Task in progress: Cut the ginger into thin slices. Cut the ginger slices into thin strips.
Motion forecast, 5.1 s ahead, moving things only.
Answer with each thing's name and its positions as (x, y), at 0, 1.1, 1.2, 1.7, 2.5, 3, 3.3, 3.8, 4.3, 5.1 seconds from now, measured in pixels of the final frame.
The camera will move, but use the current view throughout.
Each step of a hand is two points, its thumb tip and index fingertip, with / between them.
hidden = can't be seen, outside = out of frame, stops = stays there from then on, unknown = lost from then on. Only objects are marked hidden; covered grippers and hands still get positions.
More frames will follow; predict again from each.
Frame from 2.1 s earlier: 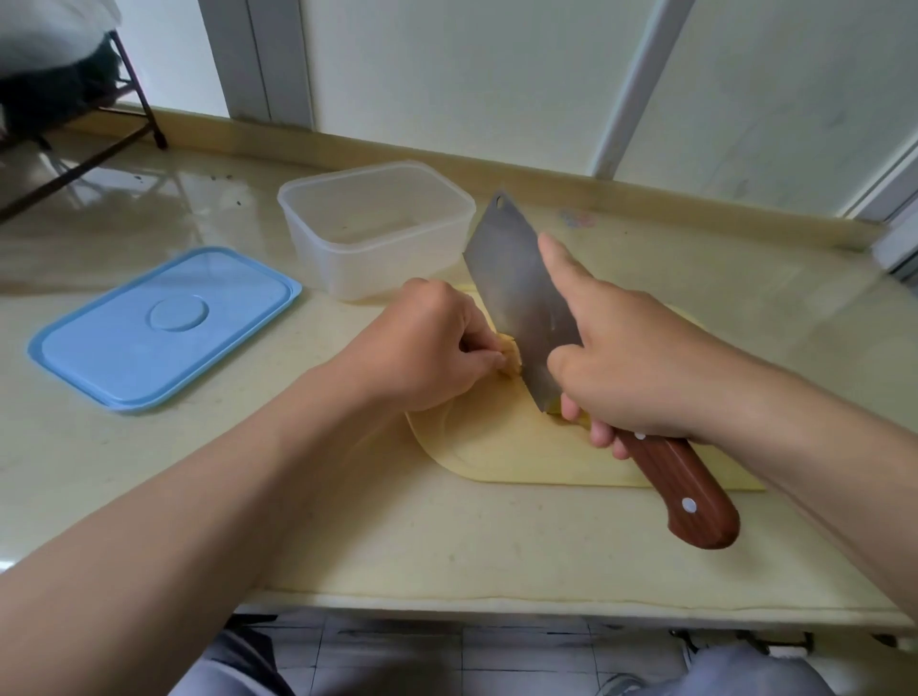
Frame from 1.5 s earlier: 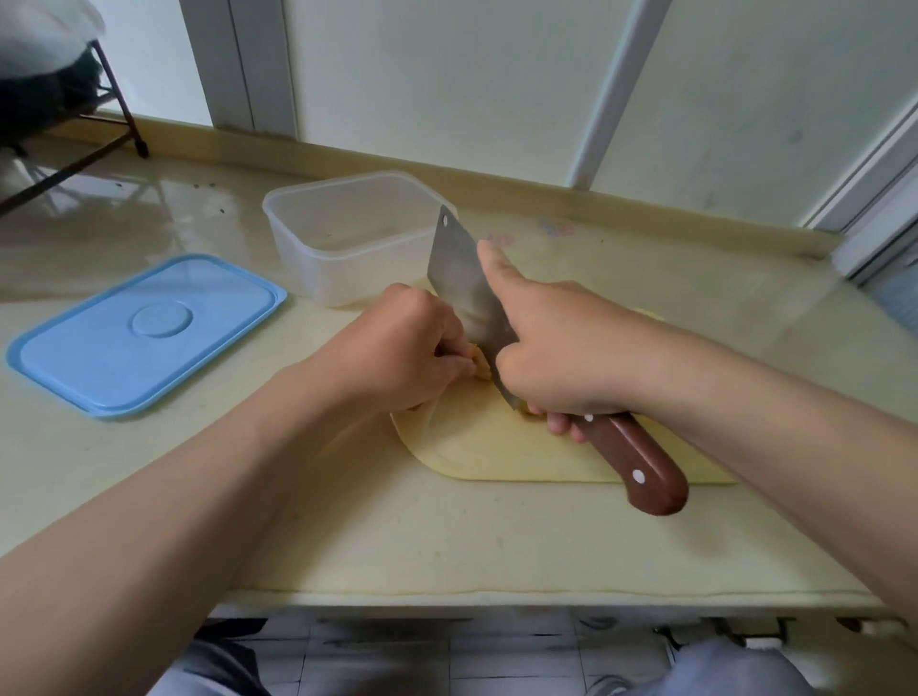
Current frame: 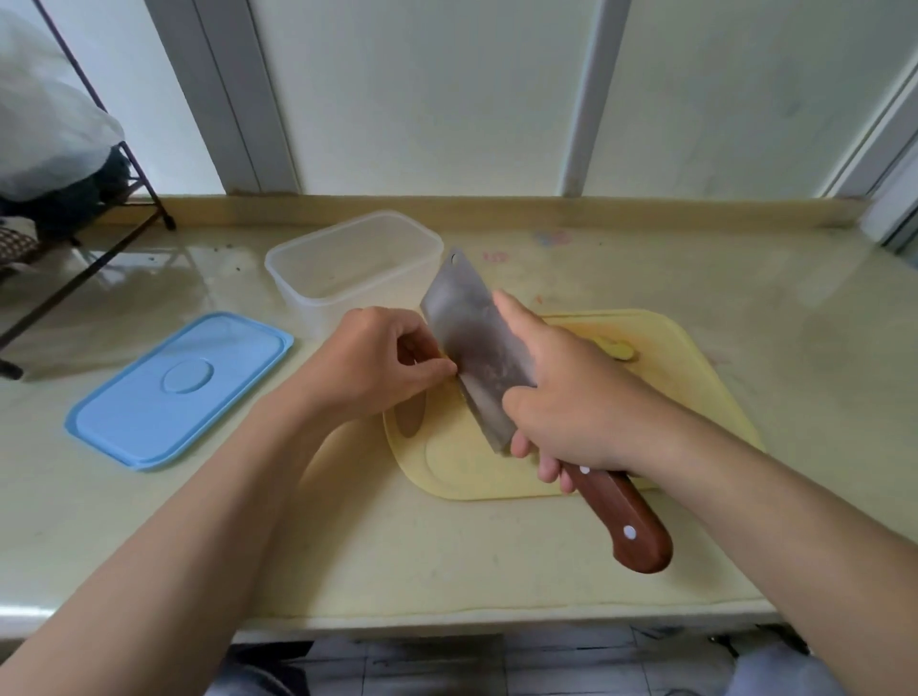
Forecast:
cleaver with wooden handle: (496, 370) (592, 325) (616, 322) (754, 322) (701, 364) (717, 328) (704, 323) (705, 337) (693, 343) (706, 368)
ginger end slice: hidden (411, 343) (411, 341) (419, 342) (433, 344) stops
single oval ginger slice: hidden (453, 390) (453, 390) (453, 387) (544, 400) (544, 400) (544, 400) (544, 400) (544, 400) hidden
small ginger nub: (617, 349) (617, 349) (617, 349) (617, 349) (617, 349) (617, 349) (620, 352) (510, 305) (470, 330) (464, 336)
pile of ginger slices: (543, 390) (543, 390) (543, 390) (543, 390) (543, 390) (543, 390) (543, 390) (543, 390) (543, 390) (570, 375)
left hand: (450, 366)/(435, 360) (393, 324)/(401, 336) (383, 318)/(390, 337) (480, 406)/(496, 344) (633, 442)/(570, 314) (577, 313)/(585, 302) (610, 341)/(604, 342) (492, 306)/(487, 307) (457, 330)/(454, 329) (641, 437)/(601, 314)
right hand: (523, 396)/(487, 272) (618, 352)/(567, 236) (643, 349)/(581, 239) (773, 358)/(739, 253) (740, 379)/(693, 282) (749, 355)/(705, 272) (733, 350)/(703, 266) (719, 367)/(723, 284) (715, 374)/(706, 286) (738, 388)/(700, 313)

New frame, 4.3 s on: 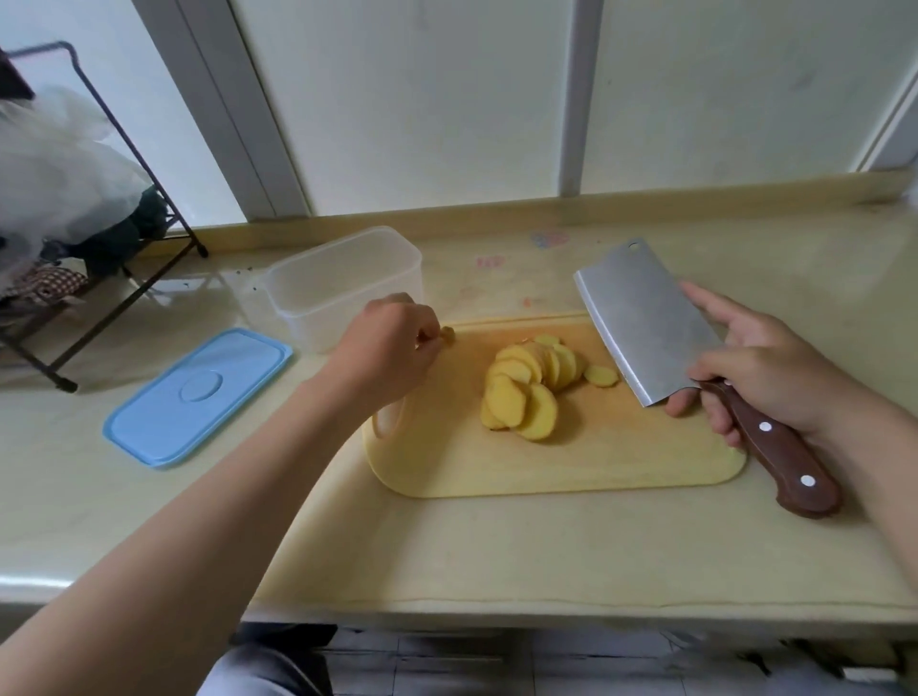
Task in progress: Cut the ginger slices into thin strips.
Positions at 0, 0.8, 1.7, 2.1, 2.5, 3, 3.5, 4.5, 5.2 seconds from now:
cleaver with wooden handle: (663, 340) (673, 365) (619, 355) (609, 349) (604, 347) (604, 347) (605, 350) (619, 342) (620, 341)
pile of ginger slices: (529, 380) (555, 376) (540, 366) (549, 367) (554, 372) (554, 369) (555, 367) (513, 338) (501, 340)
left hand: (436, 336)/(435, 335) (605, 437)/(570, 314) (562, 380)/(557, 343) (579, 393)/(568, 331) (587, 393)/(580, 350) (567, 380)/(580, 339) (571, 378)/(577, 338) (530, 352)/(531, 332) (515, 361)/(515, 304)
right hand: (692, 371)/(667, 281) (713, 385)/(659, 309) (651, 379)/(608, 306) (643, 372)/(597, 303) (637, 370)/(589, 307) (636, 371)/(598, 308) (634, 370)/(612, 309) (646, 365)/(612, 308) (649, 367)/(611, 299)

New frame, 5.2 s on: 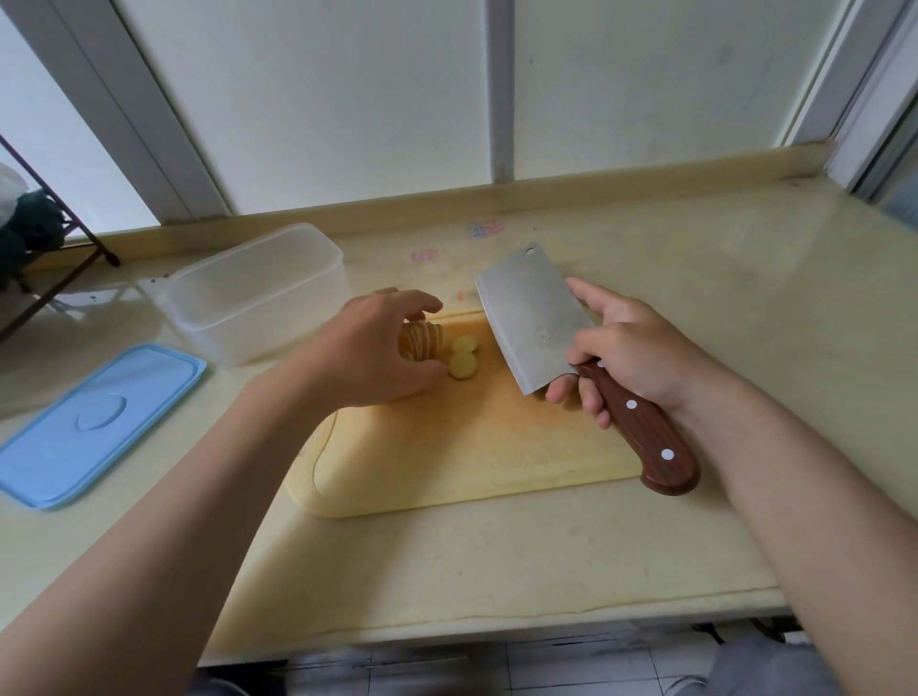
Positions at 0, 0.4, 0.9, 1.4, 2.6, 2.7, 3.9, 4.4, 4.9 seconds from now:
cleaver with wooden handle: (545, 333) (543, 335) (541, 337) (541, 337) (618, 335) (642, 337) (651, 359) (627, 341) (615, 340)
pile of ginger slices: (417, 342) (405, 349) (398, 353) stops
small bunch of cut ginger: hidden hidden hidden (369, 363) (520, 385) (536, 378) (558, 382) (574, 380) (572, 378)
left hand: (441, 361)/(441, 299) (425, 398)/(419, 298) (399, 390)/(394, 305) (380, 387)/(381, 328) (529, 407)/(531, 349) (553, 390)/(546, 336) (546, 404)/(548, 399) (565, 393)/(569, 390) (565, 388)/(564, 395)
right hand: (577, 358)/(533, 290) (572, 356)/(535, 295) (572, 358)/(539, 294) (573, 358)/(537, 295) (650, 359)/(608, 276) (673, 360)/(634, 276) (697, 382)/(632, 287) (647, 379)/(605, 254) (643, 371)/(582, 262)

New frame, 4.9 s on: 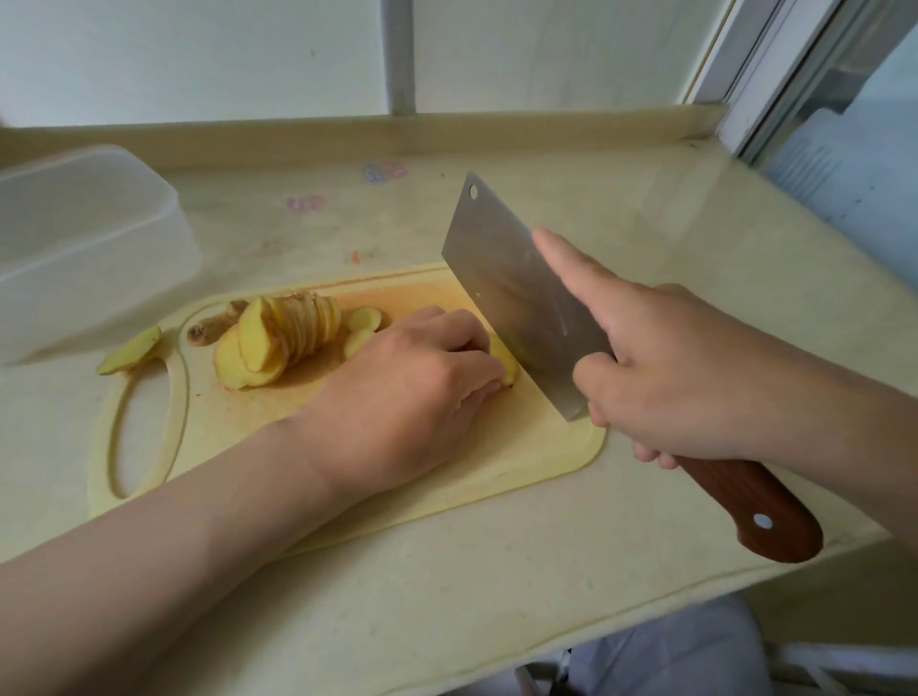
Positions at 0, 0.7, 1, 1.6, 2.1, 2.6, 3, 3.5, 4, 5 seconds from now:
cleaver with wooden handle: (552, 316) (547, 321) (558, 320) (515, 299) (554, 330) (556, 340) (520, 290) (536, 330) (503, 289) (488, 290)
left hand: (493, 373)/(490, 380) (482, 377)/(488, 380) (483, 374)/(483, 383) (481, 376)/(480, 385) (474, 373)/(477, 382) (476, 373)/(478, 383) (469, 379)/(472, 386) stops
right hand: (582, 352)/(513, 217) (581, 358)/(516, 217) (590, 362)/(536, 209) (556, 337)/(488, 204) (591, 367)/(532, 218) (594, 378)/(520, 231) (554, 343)/(509, 186) (581, 369)/(506, 226) (543, 329)/(490, 186) (529, 322)/(462, 189)

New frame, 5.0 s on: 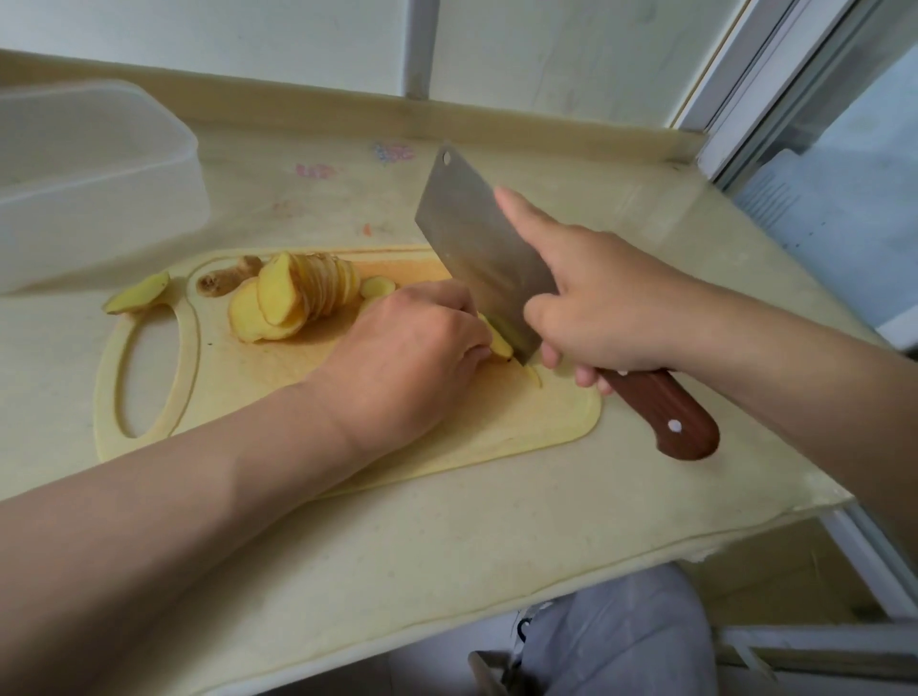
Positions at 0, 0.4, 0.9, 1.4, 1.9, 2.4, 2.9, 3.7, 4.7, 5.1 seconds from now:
cleaver with wooden handle: (506, 268) (541, 278) (496, 266) (542, 287) (495, 267) (532, 289) (484, 263) (524, 299) (528, 299) (506, 299)
left hand: (485, 345)/(477, 360) (486, 342)/(478, 358) (484, 341)/(472, 365) (484, 341)/(475, 360) (482, 344)/(477, 364) (479, 342)/(472, 355) (473, 345)/(475, 356) (476, 335)/(474, 344) (473, 330)/(477, 342) (471, 330)/(481, 338)
right hand: (542, 302)/(491, 171) (578, 330)/(544, 175) (532, 303)/(471, 175) (578, 341)/(540, 188) (531, 305)/(485, 166) (574, 340)/(530, 190) (521, 301)/(468, 167) (559, 344)/(511, 199) (559, 348)/(532, 193) (533, 328)/(491, 189)

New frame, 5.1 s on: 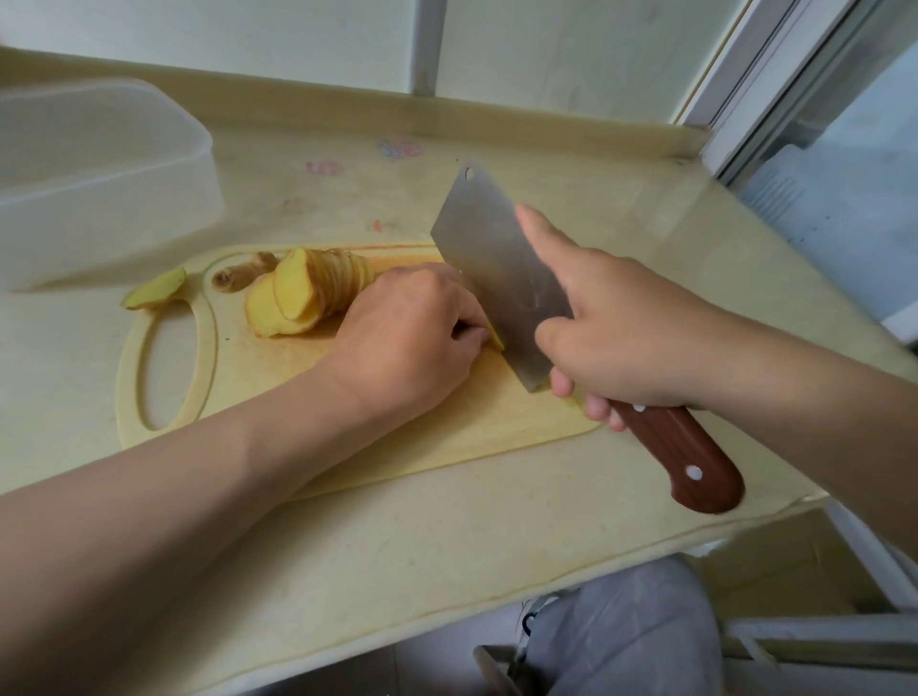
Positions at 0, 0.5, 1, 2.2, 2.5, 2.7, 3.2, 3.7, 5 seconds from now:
cleaver with wooden handle: (519, 293) (536, 272) (534, 291) (555, 229) (581, 269) (581, 281) (618, 311) (669, 368) (532, 292)
small bunch of cut ginger: (493, 339) (495, 333) (492, 337) (504, 325) (508, 324) (511, 328) (528, 349) (516, 344) (506, 228)
left hand: (483, 323)/(493, 332) (482, 322)/(491, 332) (480, 321)/(488, 332) (479, 328)/(484, 332) (470, 330)/(475, 333) (482, 321)/(476, 310) (579, 413)/(523, 288) (549, 352)/(528, 285) (516, 255)/(492, 245)
right hand: (546, 321)/(504, 183) (562, 325)/(546, 167) (567, 332)/(537, 184) (589, 253)/(542, 161) (607, 302)/(578, 202) (605, 316)/(578, 211) (636, 347)/(638, 253) (680, 402)/(688, 300) (544, 301)/(547, 247)

